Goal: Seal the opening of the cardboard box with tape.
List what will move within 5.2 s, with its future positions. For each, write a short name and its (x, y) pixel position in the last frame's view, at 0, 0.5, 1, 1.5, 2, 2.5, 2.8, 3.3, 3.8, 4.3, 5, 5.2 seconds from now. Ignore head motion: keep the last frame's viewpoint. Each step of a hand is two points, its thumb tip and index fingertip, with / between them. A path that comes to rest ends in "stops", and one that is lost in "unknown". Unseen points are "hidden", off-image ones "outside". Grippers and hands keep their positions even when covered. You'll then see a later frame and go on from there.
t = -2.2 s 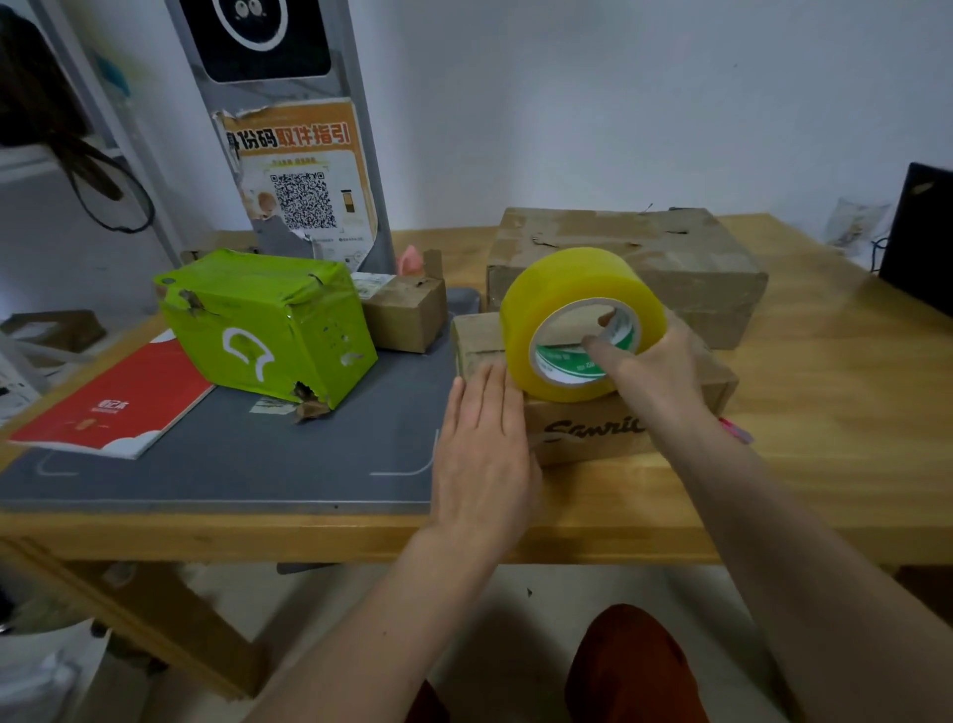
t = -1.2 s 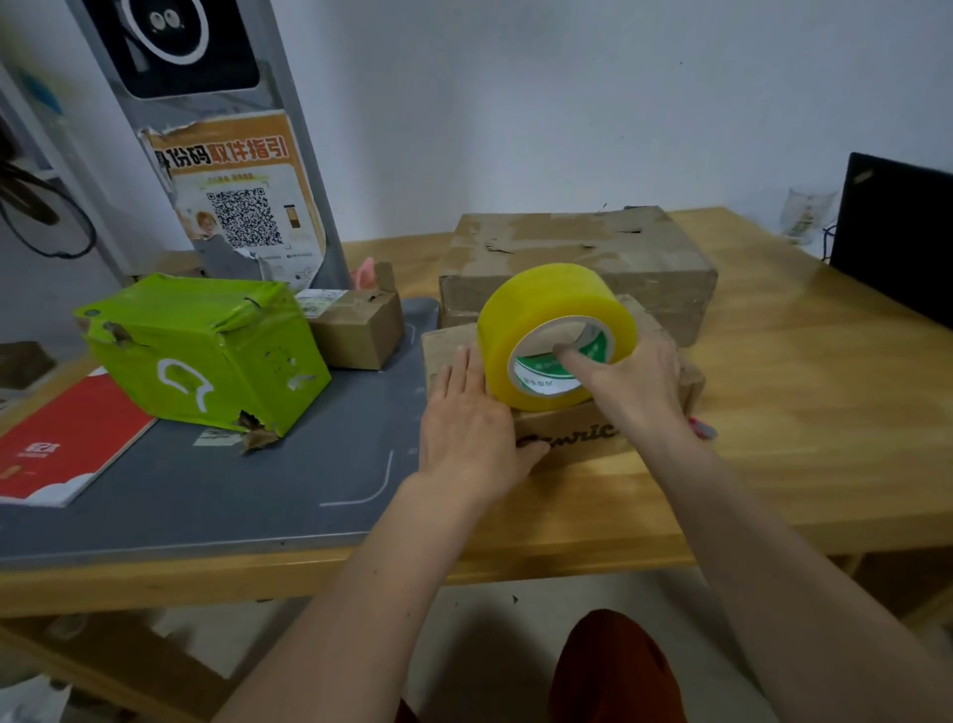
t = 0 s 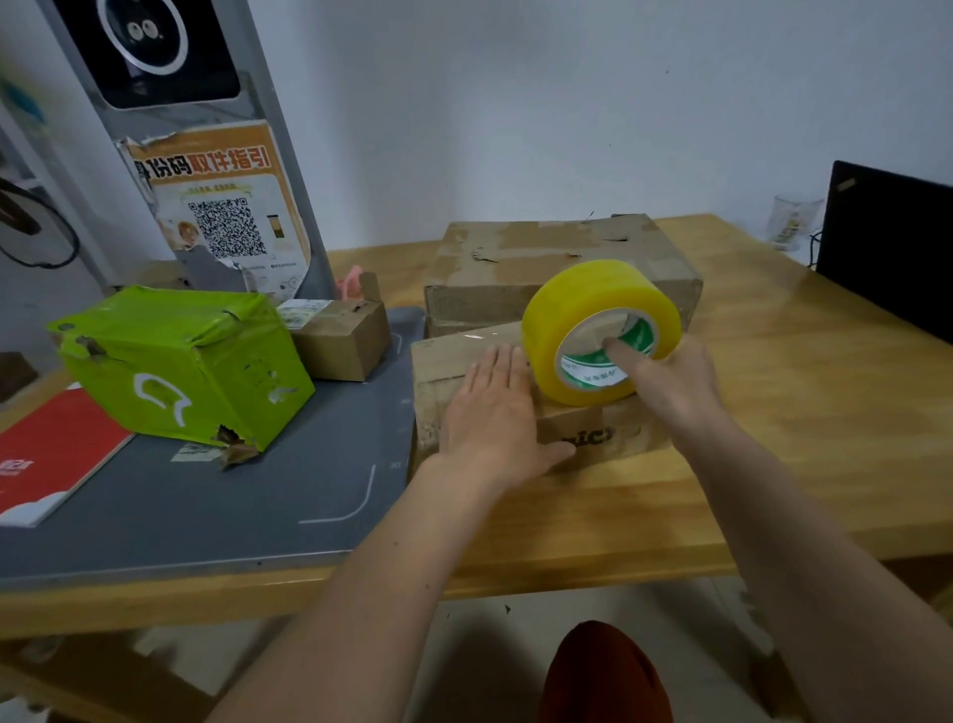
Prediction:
yellow tape roll: (602, 332) (654, 327) (653, 324) (650, 290) (545, 343) (613, 348) (614, 350) (631, 378) (627, 387) (627, 387) (626, 366) (618, 341)
Sanrio cardboard box: (545, 397) (548, 393) (547, 392) (480, 357) (420, 422) (422, 419) (421, 418) (419, 419) (419, 420) (420, 419) (410, 417) (403, 402)
left hand: (579, 432)/(522, 329) (570, 442)/(533, 335) (569, 437)/(541, 340) (533, 393)/(500, 279) (521, 455)/(478, 343) (522, 457)/(479, 339) (523, 457)/(486, 338) (519, 468)/(493, 345) (535, 454)/(493, 347) (537, 453)/(492, 346) (525, 419)/(459, 340) (519, 411)/(453, 321)
right hand: (601, 334)/(612, 342) (642, 331)/(658, 329) (656, 322)/(666, 320) (650, 298)/(659, 291) (536, 362)/(550, 360) (614, 356)/(626, 349) (617, 352)/(624, 345) (627, 387)/(636, 375) (608, 411)/(626, 406) (586, 400)/(562, 404) (593, 392)/(580, 383) (592, 364)/(581, 360)

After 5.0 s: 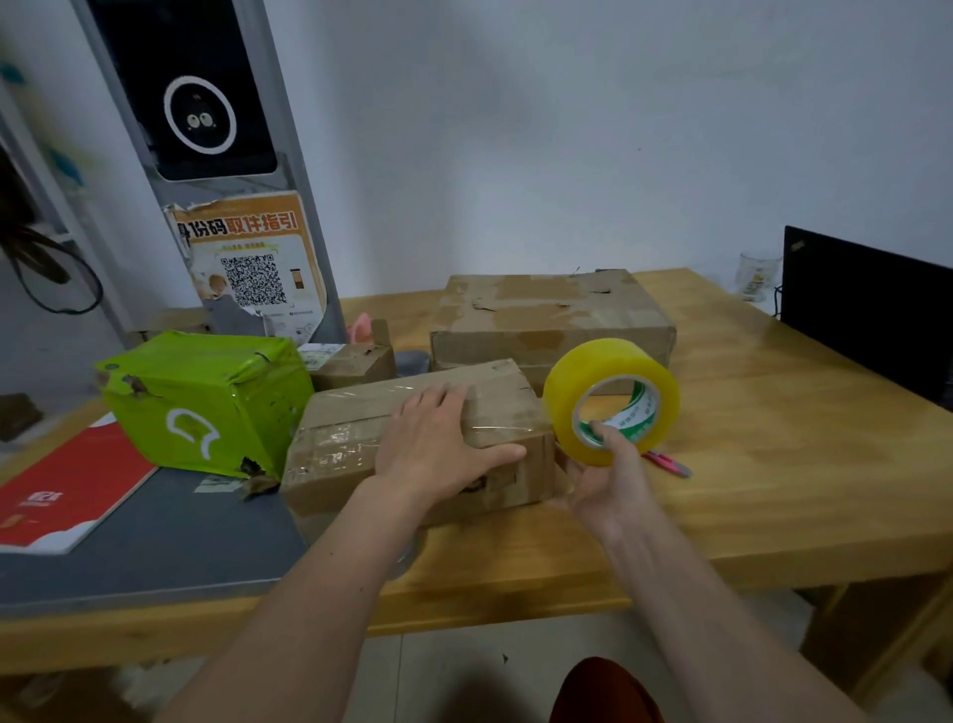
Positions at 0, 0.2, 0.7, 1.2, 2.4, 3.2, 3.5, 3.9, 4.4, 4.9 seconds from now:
yellow tape roll: (610, 401) (603, 379) (533, 172) (459, 221) (588, 225) (591, 285) (582, 280) (455, 318) (389, 403) (490, 385)
Sanrio cardboard box: (421, 447) (417, 433) (514, 369) (485, 415) (483, 409) (476, 409) (472, 408) (480, 430) (497, 450) (484, 456)
left hand: (525, 446)/(465, 379) (519, 439)/(460, 363) (572, 321)/(451, 238) (509, 334)/(446, 265) (540, 331)/(431, 218) (524, 324)/(428, 230) (452, 274)/(395, 285) (370, 414)/(360, 387) (435, 493)/(406, 431) (435, 495)/(409, 429)
right hand: (583, 424)/(571, 416) (582, 399)/(572, 396) (552, 151)/(547, 200) (472, 226)/(484, 262) (578, 231)/(568, 253) (559, 311)/(539, 309) (546, 309)/(521, 320) (461, 331)/(461, 340) (406, 396)/(408, 404) (502, 384)/(498, 378)

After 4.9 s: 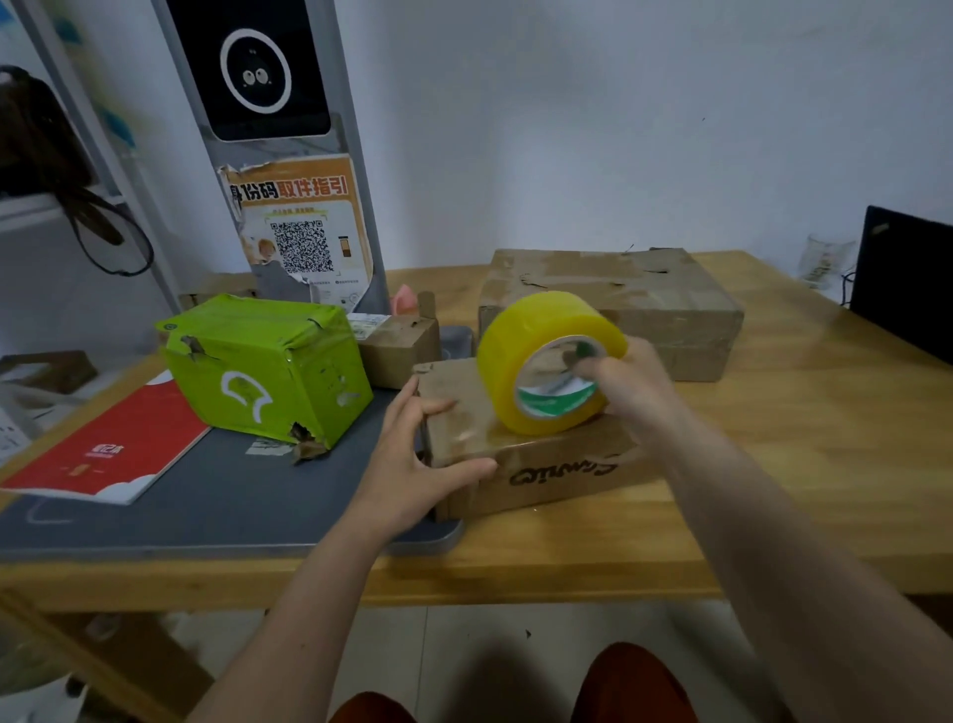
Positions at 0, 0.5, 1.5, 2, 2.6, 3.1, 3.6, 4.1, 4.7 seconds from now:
yellow tape roll: (551, 362) (579, 360) (641, 353) (626, 355) (557, 359) (628, 359) (619, 360) (683, 385) (673, 421)
Sanrio cardboard box: (543, 435) (545, 433) (554, 422) (545, 423) (481, 419) stops
left hand: (493, 472)/(464, 404) (551, 464)/(494, 368) (582, 447)/(518, 332) (600, 446)/(547, 353) (548, 451)/(502, 360) (552, 452)/(500, 346) (586, 447)/(542, 345) (584, 449)/(546, 345) (583, 452)/(546, 354)
right hand: (564, 362)/(560, 356) (568, 378)/(588, 366) (632, 362)/(651, 360) (624, 359)/(638, 366) (564, 357)/(575, 357) (640, 358)/(646, 342) (619, 368)/(624, 359) (684, 386)/(685, 383) (670, 431)/(679, 420)

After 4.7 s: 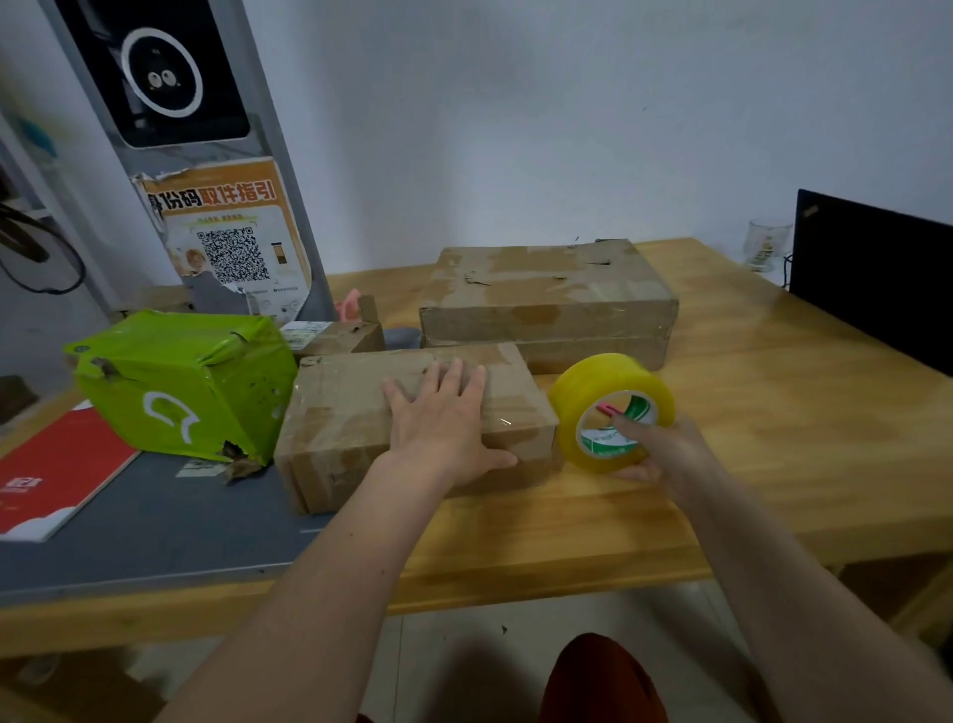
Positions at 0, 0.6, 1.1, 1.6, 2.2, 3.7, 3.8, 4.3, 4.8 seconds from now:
yellow tape roll: (610, 413) (597, 356) (603, 311) (605, 374) (593, 380) (546, 161) (549, 163) (538, 143) (535, 150)
Sanrio cardboard box: (415, 423) (399, 410) (415, 424) (421, 427) (416, 428) (465, 370) (467, 367) (488, 388) (493, 392)
pink utility knife: (610, 413) (610, 413) (610, 413) (610, 413) (610, 413) (610, 413) (610, 413) (610, 413) (631, 414)
left hand: (518, 451)/(480, 354) (503, 421)/(461, 336) (515, 426)/(461, 338) (520, 446)/(476, 349) (436, 391)/(381, 363) (562, 323)/(541, 243) (572, 317)/(551, 249) (598, 213)/(578, 189) (588, 155)/(554, 173)
right hand: (606, 423)/(617, 411) (559, 380)/(549, 371) (587, 329)/(597, 322) (592, 388)/(591, 392) (570, 404)/(557, 406) (542, 147)/(537, 150) (546, 145)/(542, 151) (597, 214)/(571, 225) (653, 423)/(647, 417)

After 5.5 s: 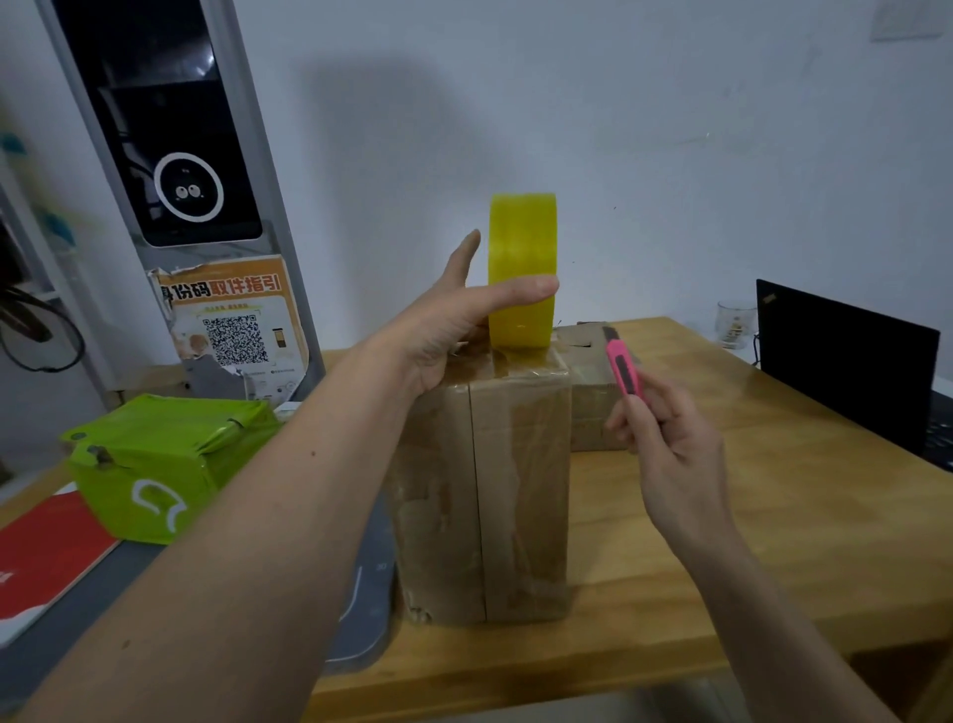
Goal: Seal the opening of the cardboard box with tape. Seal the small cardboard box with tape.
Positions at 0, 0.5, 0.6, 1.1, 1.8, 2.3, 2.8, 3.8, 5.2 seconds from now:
yellow tape roll: (523, 270) (522, 259) (521, 259) (501, 246) (477, 244) (475, 248) (442, 233) (337, 269) (542, 373)
Sanrio cardboard box: (482, 489) (482, 489) (482, 489) (482, 489) (482, 489) (483, 489) (484, 489) (492, 483) (734, 411)
pink utility knife: (624, 373) (575, 356) (578, 352) (630, 335) (596, 509) hidden hidden (621, 526) (621, 526)
left hand: (559, 291)/(503, 240) (569, 284)/(478, 224) (570, 281)/(479, 221) (538, 260)/(485, 232) (495, 251)/(487, 261) (494, 251)/(489, 263) (463, 224)/(448, 242) (355, 261)/(356, 270) (552, 373)/(552, 371)
right hand: (626, 397)/(615, 364) (639, 363)/(610, 338) (627, 355)/(605, 336) (684, 352)/(649, 332) (608, 500)/(608, 489) (526, 394)/(514, 370) (500, 385)/(507, 362) (456, 429)/(500, 340) (723, 411)/(728, 435)

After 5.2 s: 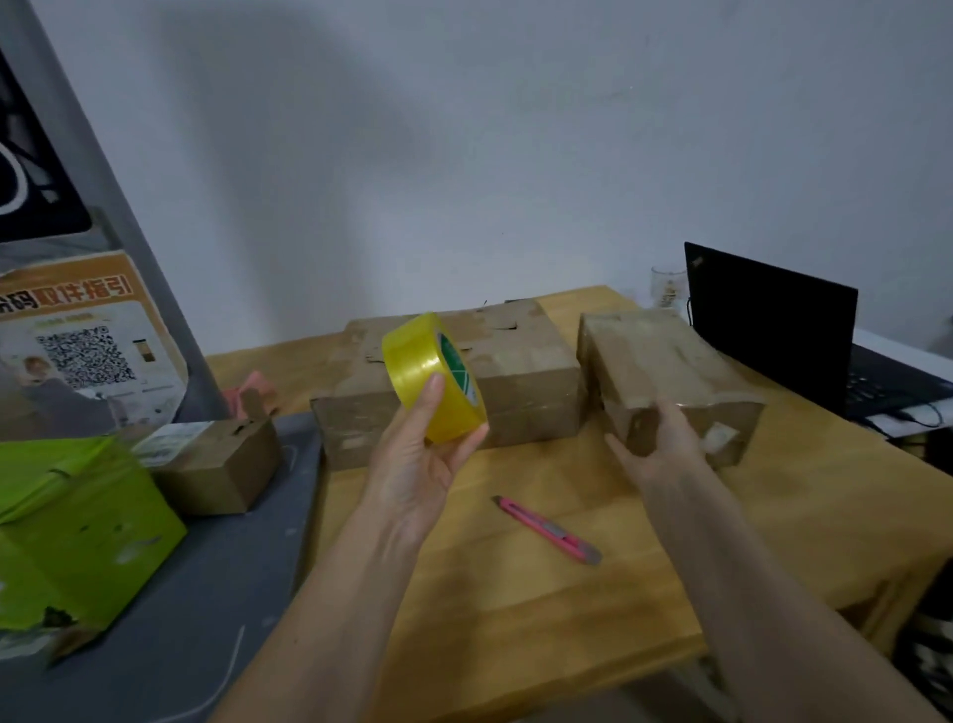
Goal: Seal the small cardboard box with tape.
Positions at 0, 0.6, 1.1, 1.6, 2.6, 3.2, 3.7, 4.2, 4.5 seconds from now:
yellow tape roll: (435, 377) (419, 455) (291, 508) (227, 522) (326, 493) (339, 467) (385, 441) (416, 437) (457, 437)
Sanrio cardboard box: (666, 385) (627, 377) stops
small cardboard box with white label: (209, 464) (209, 464) (209, 464) (209, 464) (209, 464) (209, 464) (199, 451) (213, 465) (249, 503)
left hand: (441, 380)/(452, 371) (415, 494)/(420, 467) (224, 598)/(247, 570) (129, 583)/(130, 577) (229, 553)/(204, 550) (238, 509)/(171, 478) (275, 445)/(248, 427) (268, 477)/(267, 462) (315, 571)/(295, 554)
right hand: (647, 395)/(656, 417) (414, 490)/(404, 483) (292, 532)/(290, 516) (210, 528)/(197, 530) (289, 500)/(290, 494) (291, 481)/(281, 479) (326, 470)/(341, 451) (363, 461)/(373, 448) (404, 455)/(404, 450)

